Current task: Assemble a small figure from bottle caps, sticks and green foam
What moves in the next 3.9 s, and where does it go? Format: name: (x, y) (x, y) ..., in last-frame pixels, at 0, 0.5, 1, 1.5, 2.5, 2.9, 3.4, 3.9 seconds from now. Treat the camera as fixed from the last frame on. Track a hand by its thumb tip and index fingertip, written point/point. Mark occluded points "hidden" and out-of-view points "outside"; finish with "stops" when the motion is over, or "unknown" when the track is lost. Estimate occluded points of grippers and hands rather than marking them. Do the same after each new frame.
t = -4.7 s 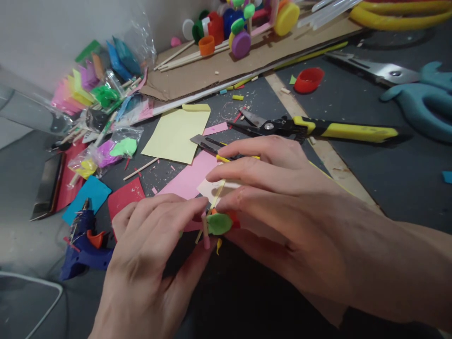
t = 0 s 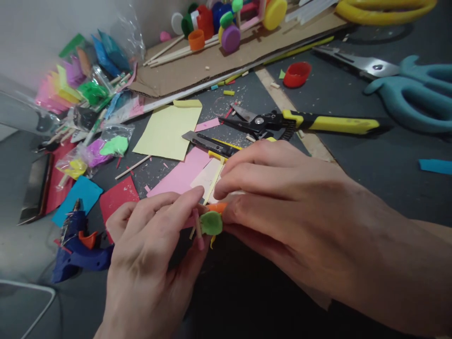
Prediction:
bottle-cap and stick figure with green foam pads: (207, 222) (207, 223) (208, 223) (206, 223) (175, 213) stops
left hand: (197, 220)/(201, 189) (197, 220)/(203, 192) (197, 220)/(205, 192) (191, 226)/(198, 185) (63, 193)/(78, 161) (70, 171)/(86, 156) (5, 185)/(23, 164) unknown

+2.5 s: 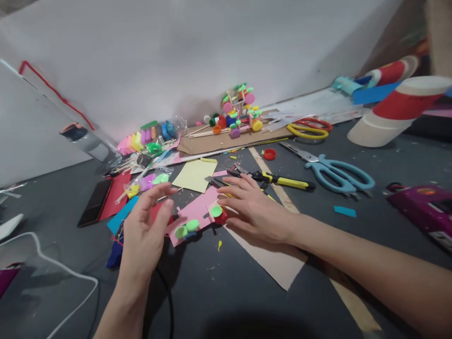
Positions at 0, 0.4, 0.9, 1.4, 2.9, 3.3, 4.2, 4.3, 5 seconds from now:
small yellow clay piece: (220, 245) (220, 245) hidden hidden (240, 234) (242, 235) (243, 239) (242, 238) (244, 244)
left hand: (173, 197)/(172, 186) (166, 190)/(165, 184) (149, 192)/(151, 185) (235, 255)/(232, 248) (228, 241)/(229, 246) (228, 241)/(229, 246) (231, 243)/(229, 240) (232, 245)/(228, 237) (230, 250)/(228, 244)
right hand: (227, 218)/(217, 209) (228, 215)/(222, 205) (219, 261)/(214, 247) (236, 255)/(226, 255) (231, 243)/(223, 248) (231, 241)/(222, 246) (233, 243)/(225, 248) (233, 242)/(225, 248) (233, 247)/(228, 253)

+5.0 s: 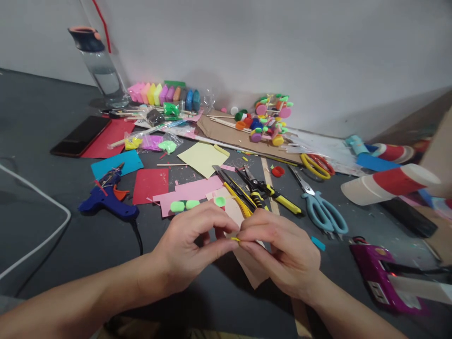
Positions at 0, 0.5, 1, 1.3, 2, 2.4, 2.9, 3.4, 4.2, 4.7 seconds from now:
small yellow clay piece: (235, 239) (238, 240) (236, 235) (235, 233) (235, 233) (234, 232) (234, 229) (235, 231) stops
left hand: (238, 242)/(238, 236) (236, 241)/(237, 240) (245, 240)/(235, 237) (248, 237)/(236, 235) (245, 232)/(234, 240) (237, 231)/(236, 241) (242, 231)/(237, 234) (243, 227)/(234, 236) (245, 232)/(236, 240) (244, 233)/(237, 240)

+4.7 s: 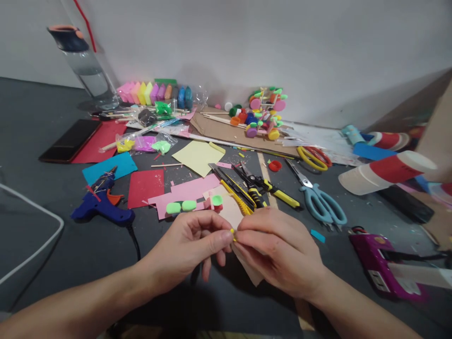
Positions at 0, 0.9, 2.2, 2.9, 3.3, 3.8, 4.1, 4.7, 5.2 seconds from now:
small yellow clay piece: (233, 234) (235, 247) (233, 235) (233, 235) (233, 233) (231, 228) (233, 232) (233, 238) (195, 220)
left hand: (241, 232)/(234, 239) (242, 241)/(236, 246) (239, 239)/(235, 237) (236, 238)/(233, 240) (236, 238)/(233, 238) (234, 229)/(231, 232) (235, 233)/(234, 236) (238, 234)/(230, 239) (196, 217)/(188, 225)
right hand: (238, 241)/(235, 241) (238, 236)/(235, 240) (238, 234)/(234, 236) (236, 234)/(234, 237) (235, 234)/(234, 237) (235, 237)/(231, 228) (236, 230)/(232, 230) (237, 229)/(232, 231) (231, 246)/(223, 240)

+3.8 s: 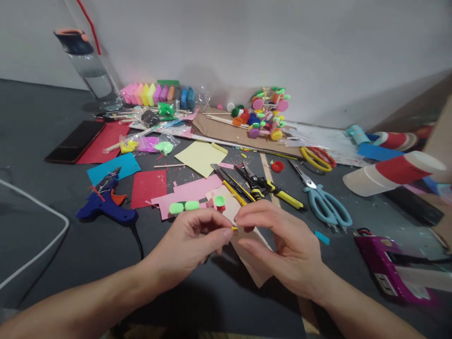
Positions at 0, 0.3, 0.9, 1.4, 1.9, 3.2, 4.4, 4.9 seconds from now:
bottle-cap and stick figure with green foam pads: (198, 205) (198, 205) (198, 205) (198, 205) (185, 208) (180, 203) stops
small yellow clay piece: (234, 229) (236, 233) (236, 239) (198, 221) (167, 217) stops
left hand: (237, 230)/(234, 233) (239, 235)/(237, 237) (241, 235)/(233, 240) (200, 217)/(191, 226) (171, 207)/(163, 219) (161, 221)/(164, 220) (159, 220)/(165, 223) (158, 218)/(162, 220)
right hand: (238, 238)/(235, 229) (239, 231)/(235, 232) (241, 230)/(235, 232) (235, 248)/(226, 241) (171, 222)/(172, 220) (173, 218)/(169, 219) (169, 217)/(169, 222) (166, 219)/(169, 218)

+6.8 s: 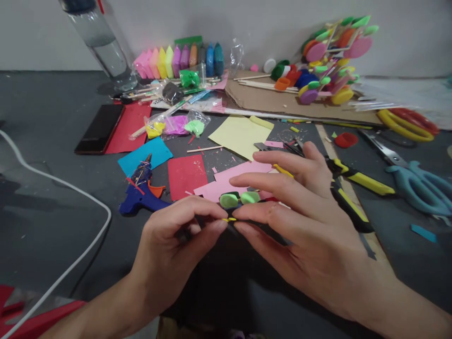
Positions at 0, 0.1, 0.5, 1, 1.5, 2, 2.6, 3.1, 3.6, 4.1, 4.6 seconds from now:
bottle-cap and stick figure with green foam pads: (249, 199) (249, 199) (249, 199) (249, 199) (249, 199) (249, 199) (248, 196) (244, 197) (244, 197) (245, 201) (271, 215)
small yellow clay piece: (230, 219) (229, 219) (232, 221) (231, 225) (232, 223) (230, 225) (220, 217) (219, 205) (224, 202) (217, 205) (244, 238)
left hand: (221, 220)/(227, 222) (224, 220)/(227, 221) (226, 225)/(231, 225) (226, 226)/(233, 223) (229, 221)/(231, 218) (226, 218)/(233, 221) (221, 209)/(219, 215) (222, 200)/(216, 205) (224, 197)/(217, 208) (216, 201)/(212, 208) (244, 232)/(236, 240)
right hand: (242, 216)/(241, 221) (242, 218)/(239, 222) (242, 212)/(240, 223) (243, 216)/(246, 227) (241, 217)/(241, 229) (241, 216)/(242, 229) (255, 202)/(248, 210) (239, 200)/(240, 211) (236, 201)/(239, 213) (241, 201)/(232, 199) (264, 240)/(259, 234)

